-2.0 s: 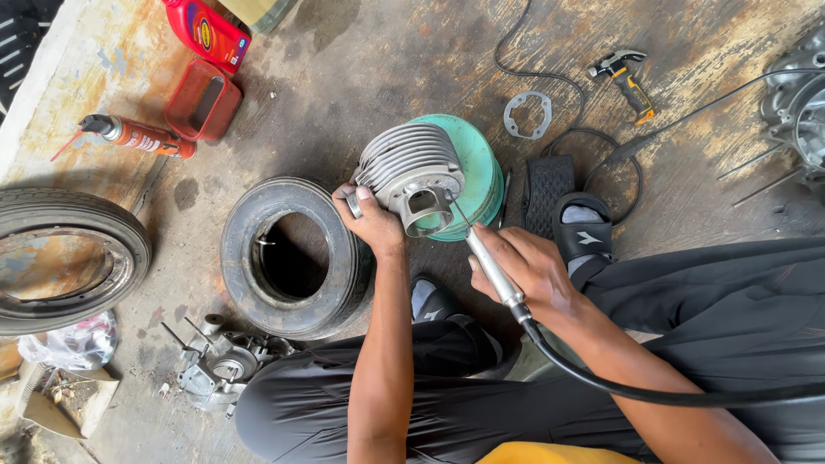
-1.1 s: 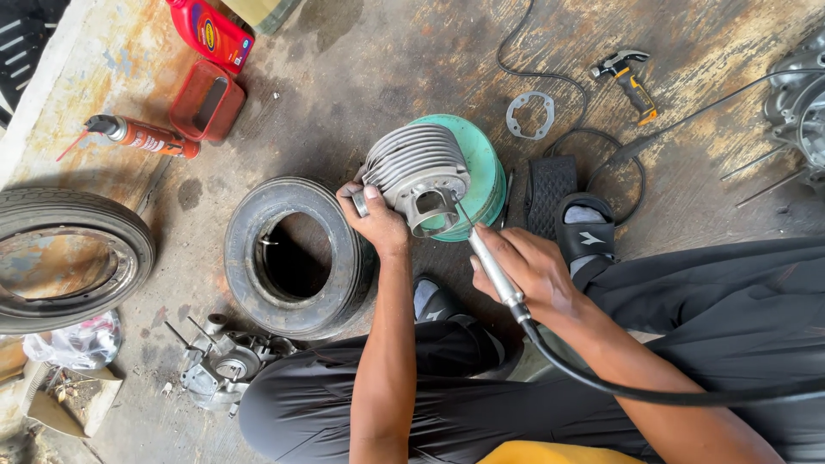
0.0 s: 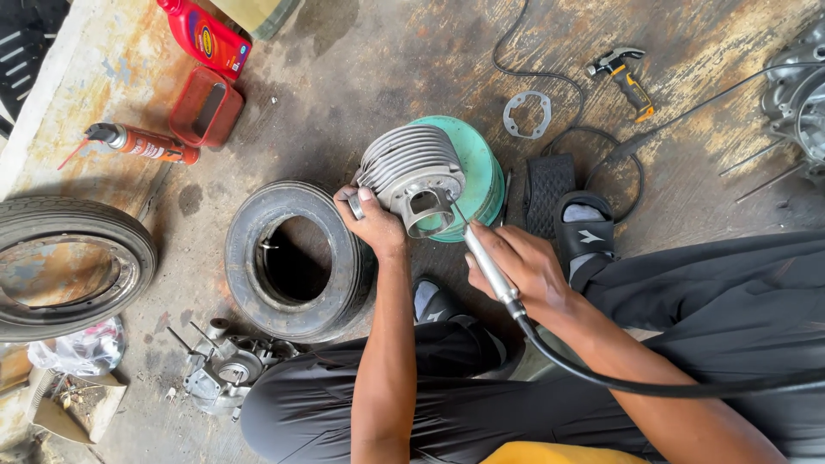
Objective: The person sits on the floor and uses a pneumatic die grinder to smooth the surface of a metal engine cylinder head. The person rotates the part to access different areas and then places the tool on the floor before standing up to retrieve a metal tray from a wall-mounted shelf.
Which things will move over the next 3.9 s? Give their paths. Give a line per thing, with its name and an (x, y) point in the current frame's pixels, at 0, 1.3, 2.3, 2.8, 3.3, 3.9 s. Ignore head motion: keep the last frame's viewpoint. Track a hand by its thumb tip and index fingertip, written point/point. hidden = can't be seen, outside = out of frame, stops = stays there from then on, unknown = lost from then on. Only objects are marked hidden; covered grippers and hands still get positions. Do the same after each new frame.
finned metal engine cylinder: (412, 179) (404, 182) (430, 192) (439, 192) stops
silver die grinder with black hose: (491, 267) (564, 254) (548, 182) (544, 176) (542, 171) (528, 172)
left hand: (367, 185)/(360, 188) (349, 185)/(354, 188) (354, 190)/(375, 185) (365, 199)/(380, 191) stops
right hand: (469, 263)/(468, 226) (533, 236)/(533, 196) (522, 174)/(524, 132) (516, 169)/(519, 129) (514, 165)/(516, 127) (502, 163)/(508, 128)

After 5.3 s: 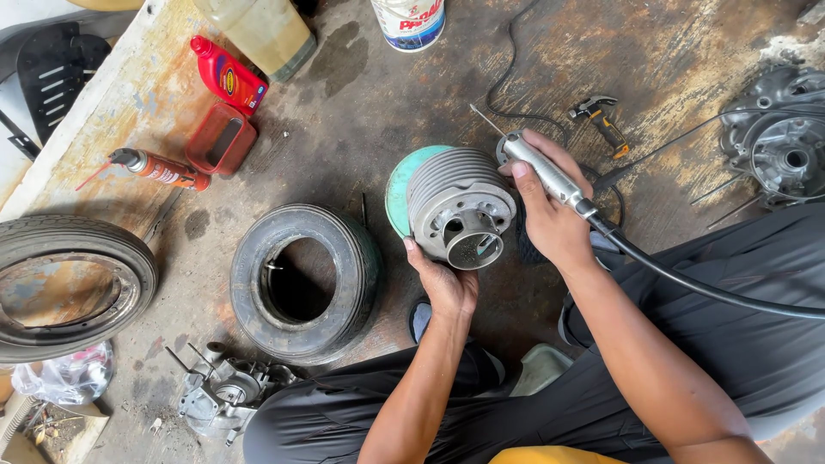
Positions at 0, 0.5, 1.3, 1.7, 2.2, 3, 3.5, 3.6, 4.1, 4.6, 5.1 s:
finned metal engine cylinder: (462, 206) (465, 208) (473, 213) (473, 214) (475, 212) (475, 213) (472, 214) (473, 214) (490, 221) (499, 234) (499, 236)
silver die grinder with black hose: (547, 173) (551, 173) (560, 174) (560, 174) (563, 172) (563, 174) (563, 176) (564, 177) (582, 171) stops
left hand: (403, 239)/(429, 218) (407, 241)/(434, 218) (417, 239)/(447, 224) (417, 238)/(448, 224) (417, 237)/(448, 224) (416, 236)/(450, 224) (419, 230)/(461, 221) (419, 227)/(467, 220) (441, 251)/(482, 239) (451, 264)/(465, 245) (456, 243)/(470, 240)
right hand: (521, 165)/(527, 131) (525, 167)/(534, 130) (531, 163)/(542, 130) (534, 165)/(544, 130) (537, 162)/(547, 127) (538, 165)/(550, 128) (539, 169)/(550, 132) (540, 171)/(550, 134) (555, 161)/(565, 125) (561, 158)/(560, 127) (557, 162)/(559, 134)

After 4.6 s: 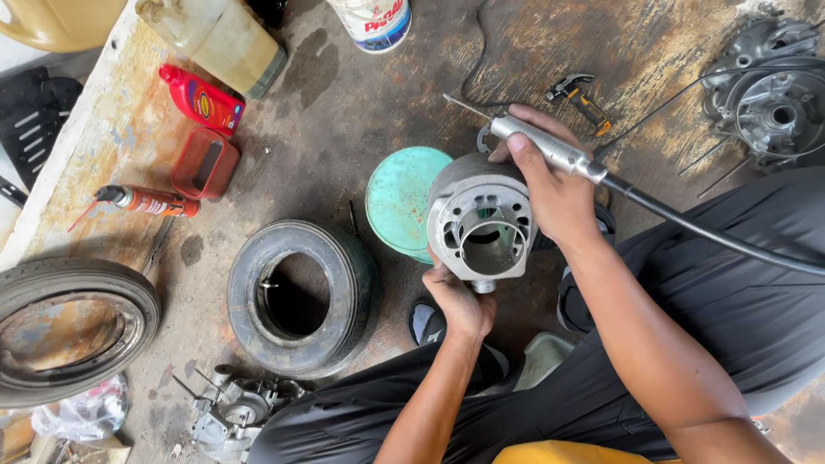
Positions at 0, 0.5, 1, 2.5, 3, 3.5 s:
finned metal engine cylinder: (481, 219) (480, 220) (478, 220) (391, 211) (416, 214) (416, 214)
silver die grinder with black hose: (547, 147) (545, 151) (542, 151) (551, 125) (585, 174) (606, 188)
left hand: (434, 258)/(447, 237) (432, 238)/(448, 231) (430, 235)/(446, 229) (356, 195)/(364, 220) (494, 180)/(476, 160) (541, 190)/(517, 163)
right hand: (516, 137)/(511, 105) (515, 142)/(512, 113) (514, 143)/(511, 114) (544, 106)/(540, 114) (572, 164)/(576, 177) (597, 173)/(593, 191)

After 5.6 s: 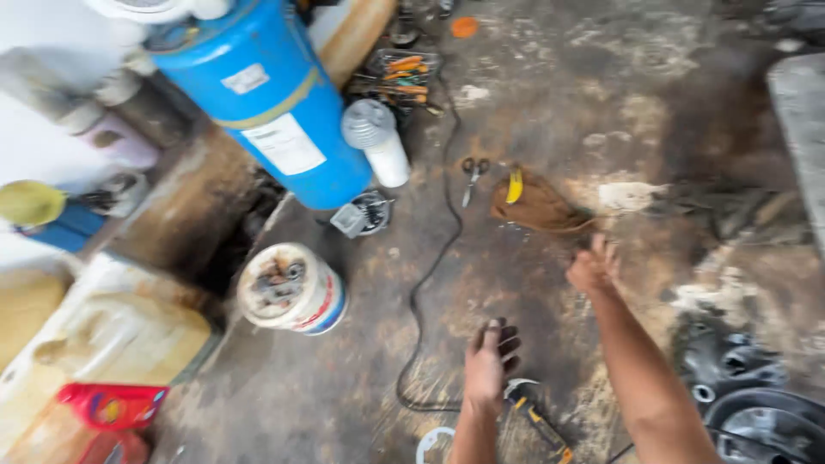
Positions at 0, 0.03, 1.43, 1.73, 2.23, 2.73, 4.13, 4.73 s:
brown rag: (541, 206) (541, 206) hidden hidden hidden outside hidden hidden

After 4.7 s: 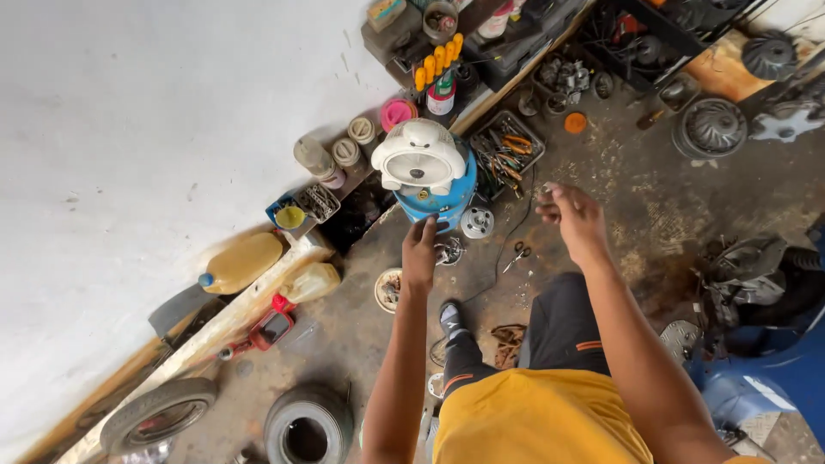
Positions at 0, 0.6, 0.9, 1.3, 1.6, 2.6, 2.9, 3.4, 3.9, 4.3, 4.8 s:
small box with yellow and teal label: (385, 13) (385, 13) (385, 13) (373, 12) (372, 13) outside outside outside stops
dark grey lidded case: (393, 35) (393, 35) (393, 35) (393, 35) (393, 35) (386, 59) (390, 67) (384, 69) (376, 62) (388, 48) (397, 53)
left hand: (432, 221)/(435, 221) (391, 114)/(375, 115) (384, 73)/(364, 75) (381, 43)/(365, 55) (379, 60)/(367, 70) (382, 94)/(358, 64) (388, 100)/(364, 73) (390, 100)/(356, 74) (389, 91)/(351, 73) (401, 86)/(361, 65) (368, 61)/(367, 72)
right hand: (554, 193)/(545, 191) (447, 99)/(443, 93) (406, 50)/(407, 43) (386, 30)/(393, 23) (387, 40)/(394, 33) (487, 40)/(493, 36) (486, 38)/(496, 33) (487, 37)/(509, 30) (402, 49)/(409, 54) (389, 35)/(398, 44) (415, 71)/(430, 70)

